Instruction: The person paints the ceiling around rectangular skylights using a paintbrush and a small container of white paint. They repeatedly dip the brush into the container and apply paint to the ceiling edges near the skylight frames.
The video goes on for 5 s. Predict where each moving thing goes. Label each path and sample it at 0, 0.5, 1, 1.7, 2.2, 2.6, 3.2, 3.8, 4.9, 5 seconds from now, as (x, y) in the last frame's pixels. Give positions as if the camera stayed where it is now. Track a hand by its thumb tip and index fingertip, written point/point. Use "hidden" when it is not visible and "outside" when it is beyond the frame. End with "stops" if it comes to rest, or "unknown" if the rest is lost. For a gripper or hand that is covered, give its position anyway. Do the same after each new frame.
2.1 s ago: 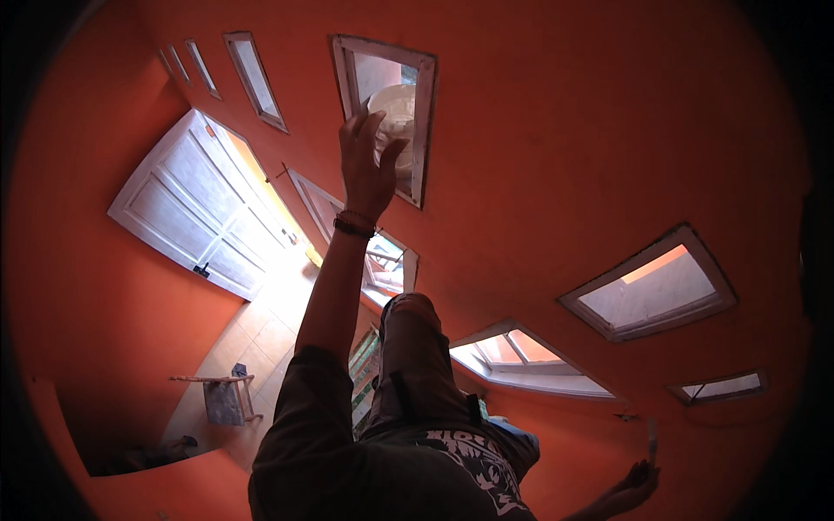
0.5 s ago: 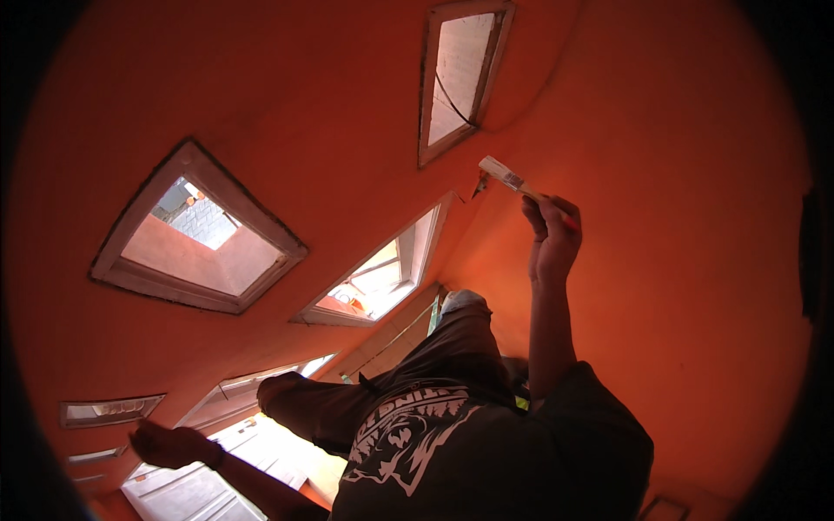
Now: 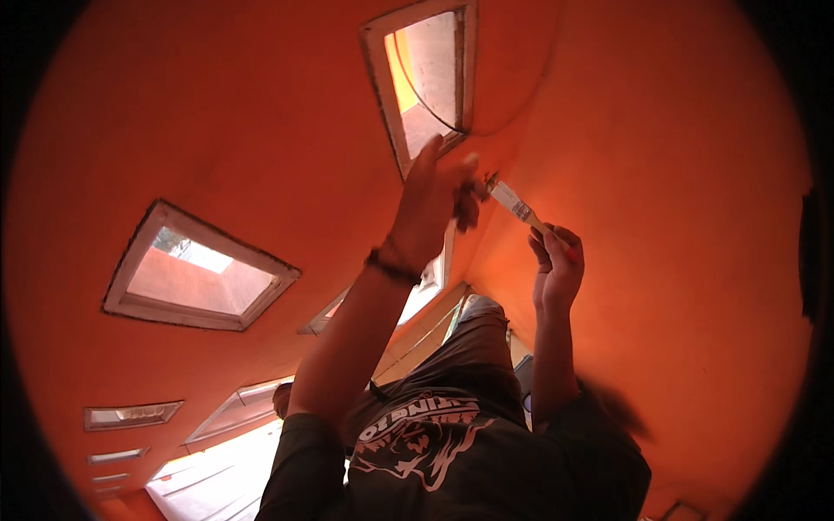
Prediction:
paintbrush with red-tipped wooden handle: (530, 219) (534, 246) (495, 191) (477, 154) (479, 157) (452, 159) (482, 159) (485, 157) (471, 162) (466, 166)
thin cable with black taped section: (456, 130) (451, 126) (477, 123) (484, 119) (485, 115) (487, 116) (489, 111) (484, 112) stops
left hand: (470, 159)/(443, 141) (455, 125)/(446, 117) (449, 111)/(461, 123) (448, 91)/(469, 115) (448, 87)/(471, 113) (447, 83)/(474, 112) (455, 81)/(480, 113) (449, 83)/(475, 112) (446, 85)/(470, 115) (446, 86)/(469, 116)
right hand: (550, 235)/(555, 229) (547, 257)/(551, 250) (498, 210)/(504, 206) (482, 165)/(485, 165) (483, 174)/(489, 170) (450, 164)/(455, 158) (485, 174)/(491, 169) (480, 169)/(488, 165) (469, 178)/(476, 172) (466, 180)/(473, 174)

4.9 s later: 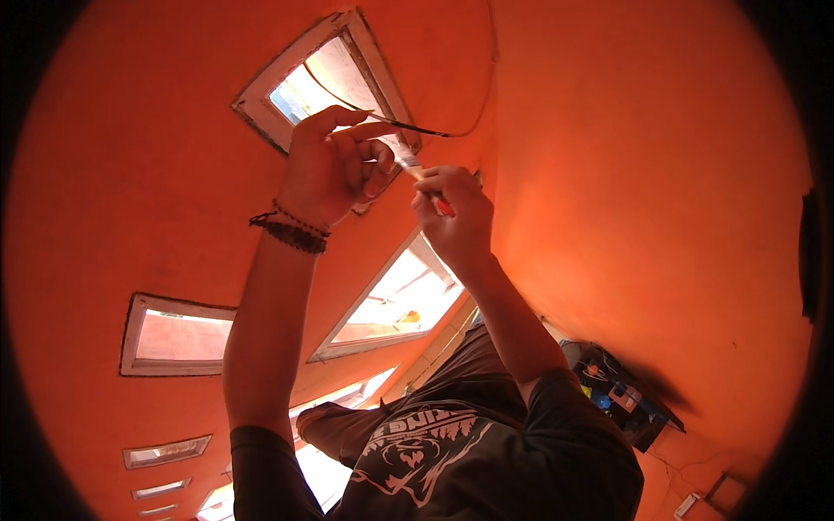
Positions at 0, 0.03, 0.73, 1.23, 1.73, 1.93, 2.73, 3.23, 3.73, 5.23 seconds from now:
paintbrush with red-tipped wooden handle: (420, 176) (414, 181) (416, 182) (434, 172) (437, 170) (435, 175) (432, 166) (433, 169) (419, 173) (440, 183)
left hand: (356, 111)/(401, 129) (356, 111)/(400, 130) (358, 105)/(404, 123) (358, 104)/(403, 126) (360, 104)/(403, 126) (359, 103)/(402, 125) (361, 98)/(406, 121) (359, 100)/(402, 125) (366, 98)/(399, 125) (373, 95)/(398, 129)
right hand: (421, 193)/(426, 185) (418, 195)/(422, 188) (421, 196)/(421, 192) (435, 189)/(435, 185) (442, 180)/(447, 177) (440, 186)/(445, 181) (440, 179)/(443, 174) (432, 184)/(436, 178) (417, 194)/(420, 188) (445, 203)/(447, 198)

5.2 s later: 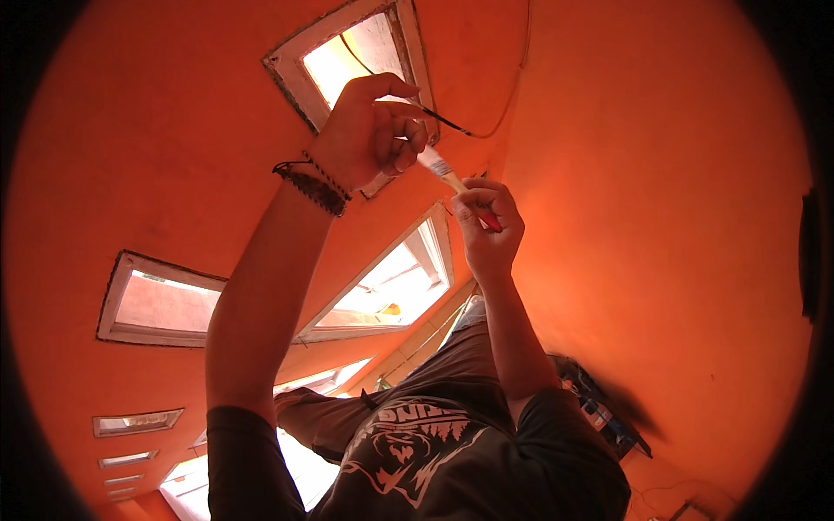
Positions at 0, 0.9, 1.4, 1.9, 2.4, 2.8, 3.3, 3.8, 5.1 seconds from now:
paintbrush with red-tipped wooden handle: (455, 182) (430, 182) (428, 174) (435, 172) (453, 173) (435, 182) (440, 185) (446, 190) (436, 195)
left hand: (408, 82)/(425, 121) (418, 77)/(426, 124) (418, 75)/(440, 115) (419, 72)/(439, 118) (421, 71)/(444, 114) (418, 71)/(442, 115) (420, 68)/(445, 113) (425, 69)/(446, 113) (427, 71)/(443, 114)
right hand: (457, 202)/(459, 198) (462, 184)/(467, 179) (447, 180)/(443, 178) (450, 182)/(449, 179) (468, 194)/(475, 194) (437, 193)/(452, 195) (444, 197)/(457, 197) (452, 204)/(465, 204) (447, 202)/(454, 203)

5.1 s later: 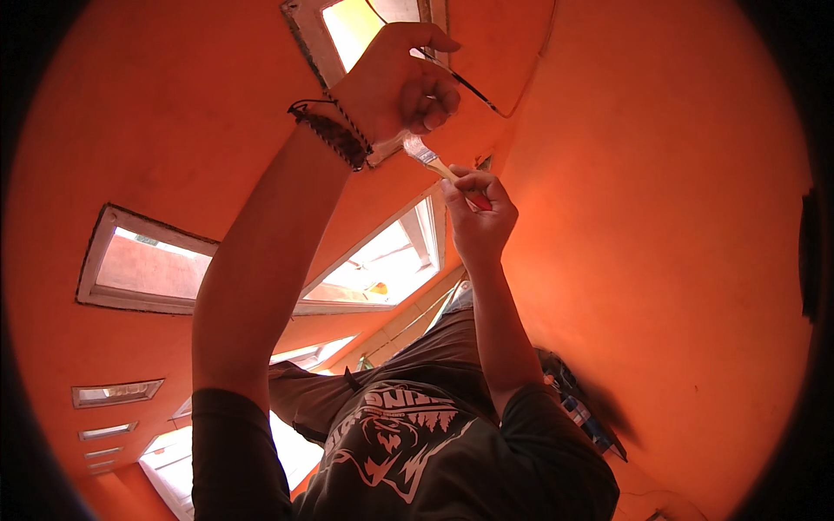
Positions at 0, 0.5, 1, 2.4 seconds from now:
paintbrush with red-tipped wooden handle: (444, 171) (473, 161) (434, 181) (425, 189)
right hand: (454, 179)/(462, 181) (468, 175)/(475, 178) (448, 188)/(458, 188) (439, 197)/(450, 199)

